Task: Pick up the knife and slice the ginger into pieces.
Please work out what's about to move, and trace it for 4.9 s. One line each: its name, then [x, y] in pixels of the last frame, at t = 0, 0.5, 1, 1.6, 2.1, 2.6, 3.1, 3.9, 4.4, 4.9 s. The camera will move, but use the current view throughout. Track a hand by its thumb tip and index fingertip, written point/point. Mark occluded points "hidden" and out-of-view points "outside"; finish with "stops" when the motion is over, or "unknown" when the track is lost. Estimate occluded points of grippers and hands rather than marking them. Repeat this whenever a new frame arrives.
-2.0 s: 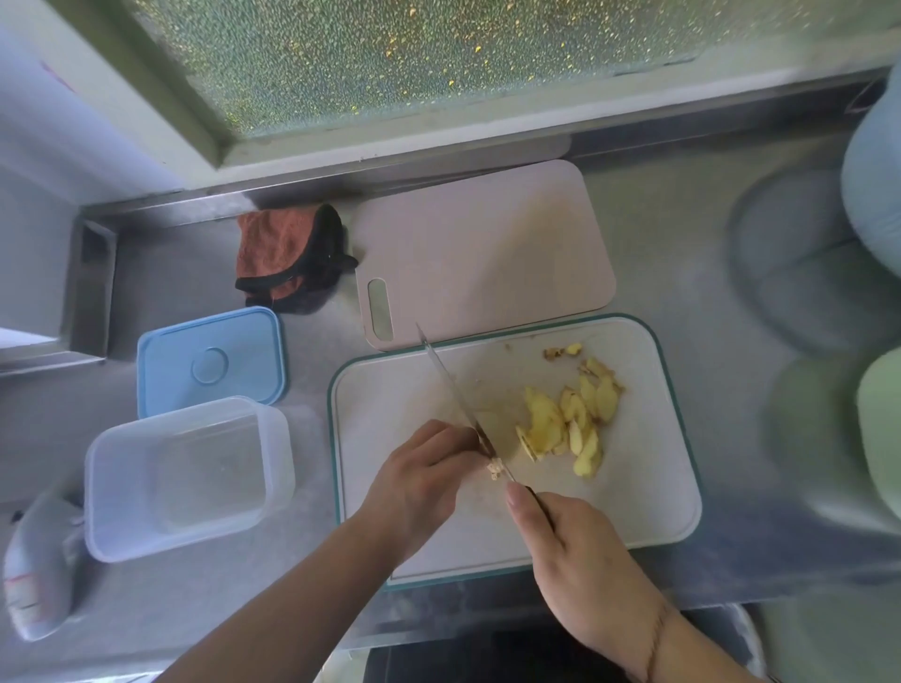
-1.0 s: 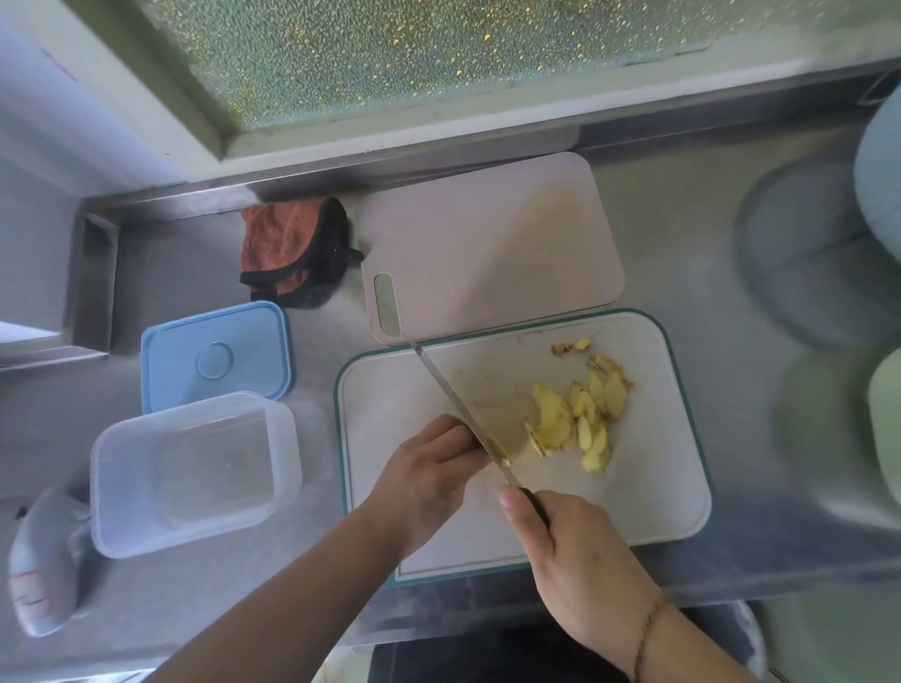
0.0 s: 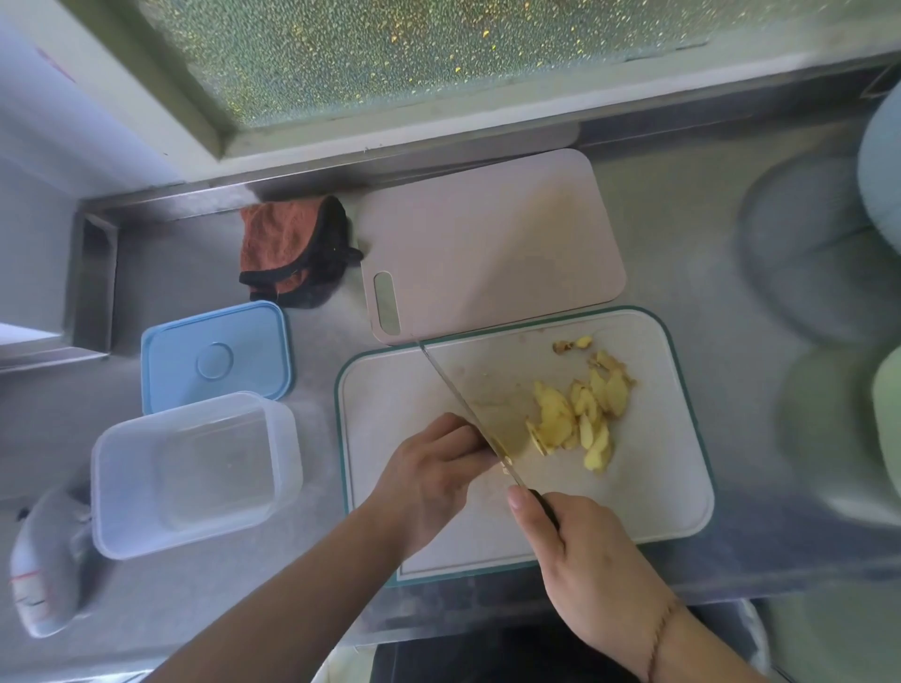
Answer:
cleaver knife with black handle: [486, 435] [489, 440] [472, 414] [472, 403] [512, 407] [487, 424] [486, 439] [487, 440] [472, 413] [494, 438]
right hand: [521, 492]/[539, 551] [522, 498]/[547, 555] [501, 469]/[528, 526] [501, 459]/[531, 517] [541, 457]/[572, 518] [526, 488]/[551, 547] [519, 497]/[540, 552] [513, 492]/[542, 550] [496, 468]/[515, 524] [520, 505]/[548, 564]

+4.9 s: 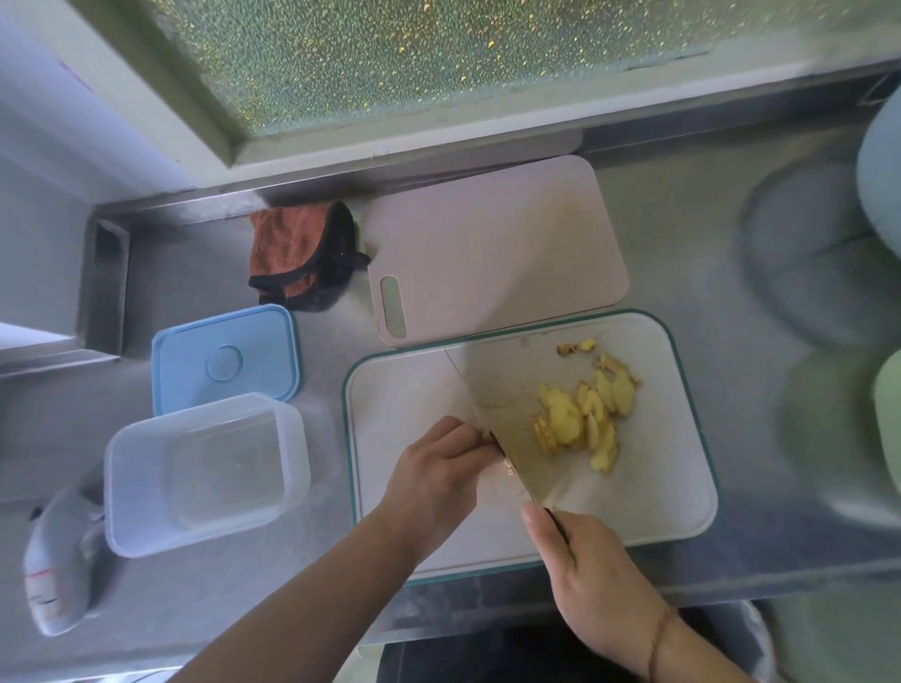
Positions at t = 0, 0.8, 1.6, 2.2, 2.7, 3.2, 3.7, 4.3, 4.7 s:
cleaver knife with black handle: [500, 439] [490, 424] [493, 443] [491, 435] [478, 420] [516, 408] [486, 442] [483, 437] [470, 415]
left hand: [474, 456]/[503, 450] [482, 450]/[494, 448] [483, 448]/[497, 445] [488, 454]/[497, 448] [488, 456]/[495, 453] [485, 453]/[493, 453] [477, 459]/[484, 455] [481, 463]/[488, 453] [496, 460]/[493, 458]
right hand: [526, 505]/[554, 563] [524, 488]/[552, 547] [517, 492]/[543, 552] [517, 486]/[546, 548] [502, 479]/[525, 532] [542, 454]/[566, 522] [512, 494]/[543, 551] [513, 491]/[534, 546] [494, 465]/[513, 521]

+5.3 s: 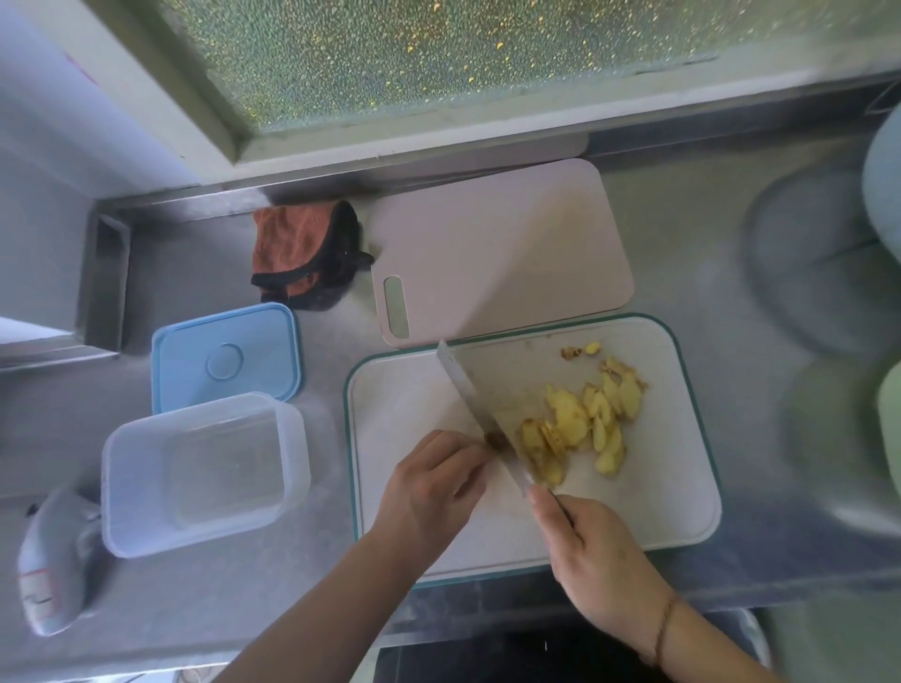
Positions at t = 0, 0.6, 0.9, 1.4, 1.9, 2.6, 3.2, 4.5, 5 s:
cleaver knife with black handle: [494, 430] [485, 445] [479, 437] [466, 411] [489, 406] [501, 421] [697, 382] [750, 383] [724, 385]
chunk of ginger root: [491, 442] [484, 449] [485, 449] [481, 443] [476, 458] [460, 445] [568, 355] stops
pile of ginger slices: [586, 417] [586, 417] [586, 417] [586, 417] [586, 417] [586, 417] [586, 417] [585, 405] [463, 415]
left hand: [484, 456]/[485, 455] [480, 461]/[480, 462] [483, 466]/[484, 462] [490, 463]/[483, 461] [476, 460]/[477, 458] [456, 450]/[453, 443] [546, 347]/[556, 348] [636, 422]/[600, 385] [486, 422]/[480, 397]
right hand: [530, 490]/[554, 552] [515, 503]/[545, 560] [506, 490]/[524, 547] [490, 452]/[490, 499] [515, 454]/[531, 512] [533, 465]/[557, 530] [736, 434]/[722, 513] [810, 436]/[820, 514] [777, 431]/[795, 509]

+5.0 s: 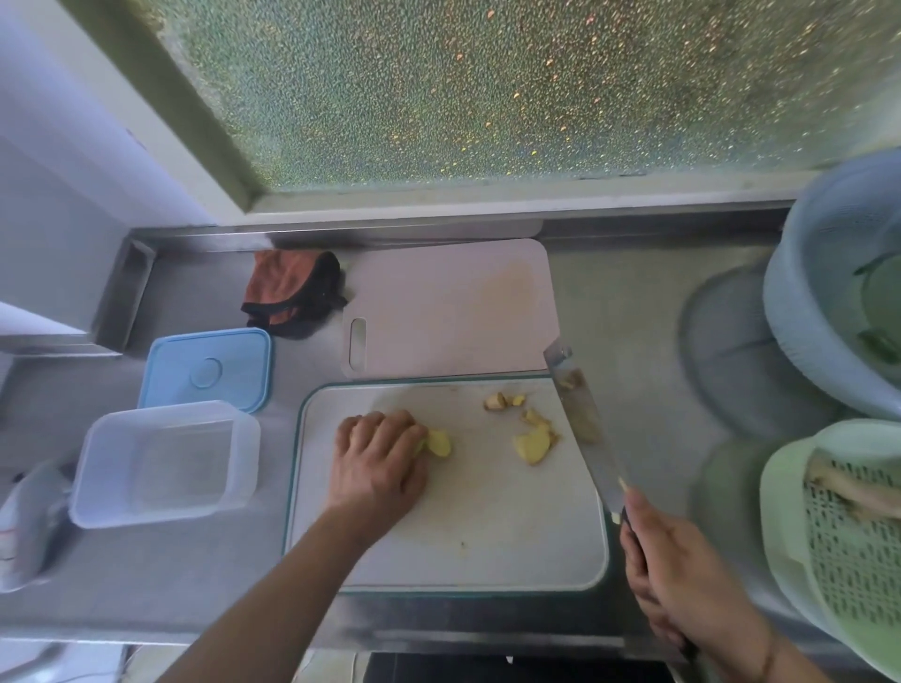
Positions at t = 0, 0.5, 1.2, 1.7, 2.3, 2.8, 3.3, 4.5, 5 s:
cleaver knife with black handle: [594, 444] [607, 446] [609, 453] [615, 472] [602, 470] [591, 469] [589, 474] [576, 479] [579, 479]
pile of ginger slices: [394, 445] [373, 457] stops
small stack of ginger slices: [532, 445] [535, 438] [512, 466] [512, 466] [512, 466] [494, 477] [484, 485] [471, 492] [478, 476]
left hand: [416, 454]/[413, 431] [546, 453]/[524, 436] [470, 492]/[454, 473] [553, 449]/[553, 440] [499, 469]/[491, 448] [497, 484]/[501, 455] [498, 489]/[484, 467] [448, 447]/[451, 440] [477, 506]/[464, 476]
right hand: [624, 487]/[637, 558] [629, 490]/[635, 564] [635, 499]/[646, 567] [648, 512]/[668, 585] [645, 521]/[676, 596] [633, 519]/[658, 592] [631, 526]/[658, 594] [620, 535]/[649, 606] [620, 539]/[644, 597]

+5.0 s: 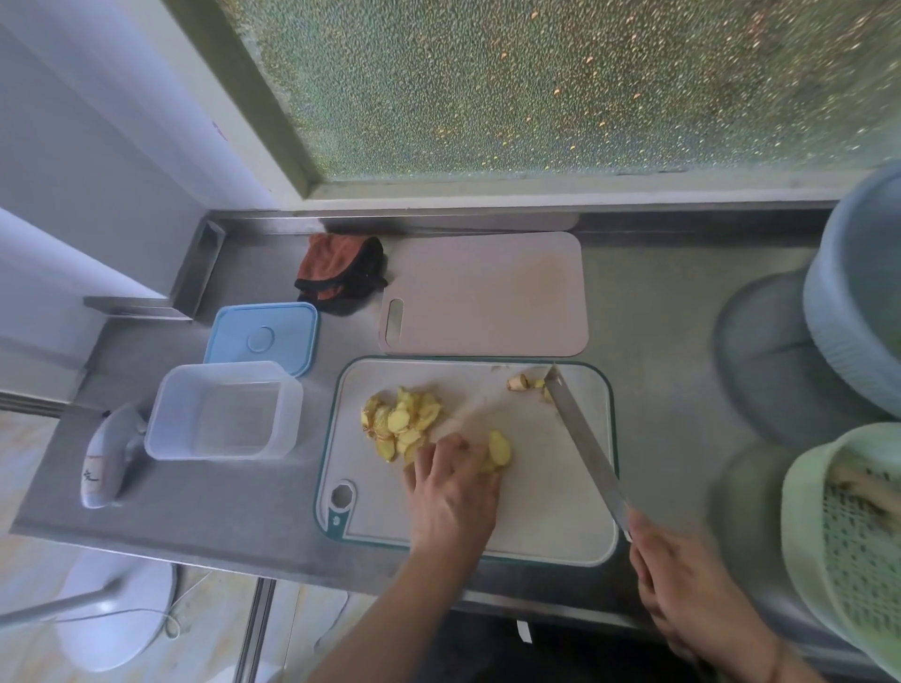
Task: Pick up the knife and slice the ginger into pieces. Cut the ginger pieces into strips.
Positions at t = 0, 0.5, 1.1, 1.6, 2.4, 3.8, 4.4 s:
cleaver knife with black handle: [591, 455] [589, 451] [591, 442] [603, 443] [561, 490] [519, 471] [519, 472]
left hand: [495, 480]/[484, 450] [491, 478]/[476, 461] [461, 469]/[465, 453] [476, 437]/[485, 431] [496, 461]/[499, 452] [505, 467]/[508, 465] [497, 469]/[497, 474]
right hand: [626, 511]/[646, 570] [625, 505]/[646, 566] [627, 495]/[647, 556] [637, 497]/[654, 559] [589, 535]/[623, 601] [557, 511]/[567, 568] [550, 516]/[547, 548]

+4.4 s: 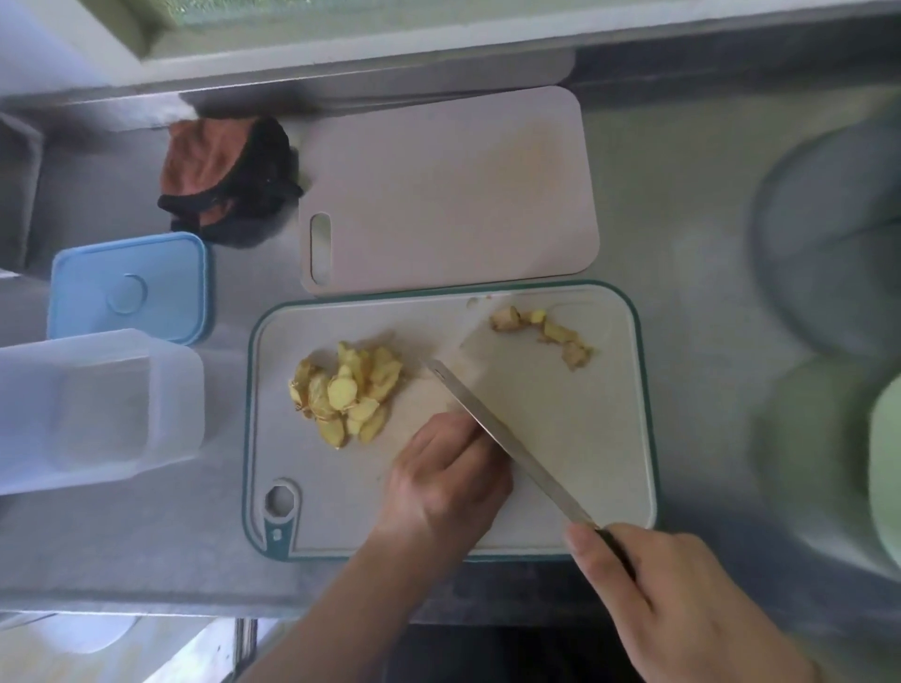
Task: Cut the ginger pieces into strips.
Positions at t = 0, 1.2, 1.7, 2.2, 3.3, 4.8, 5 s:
cleaver knife with black handle: [528, 462] [523, 452] [517, 437] [520, 446] [507, 434] [513, 415] [505, 430]
small stack of ginger slices: hidden [502, 431] [508, 427] [512, 431] [514, 430] stops
right hand: [591, 545]/[577, 564] [572, 504]/[621, 576] [553, 483]/[610, 552] [568, 494]/[622, 575] [551, 503]/[613, 575] [556, 484]/[612, 553] [548, 501]/[611, 575]

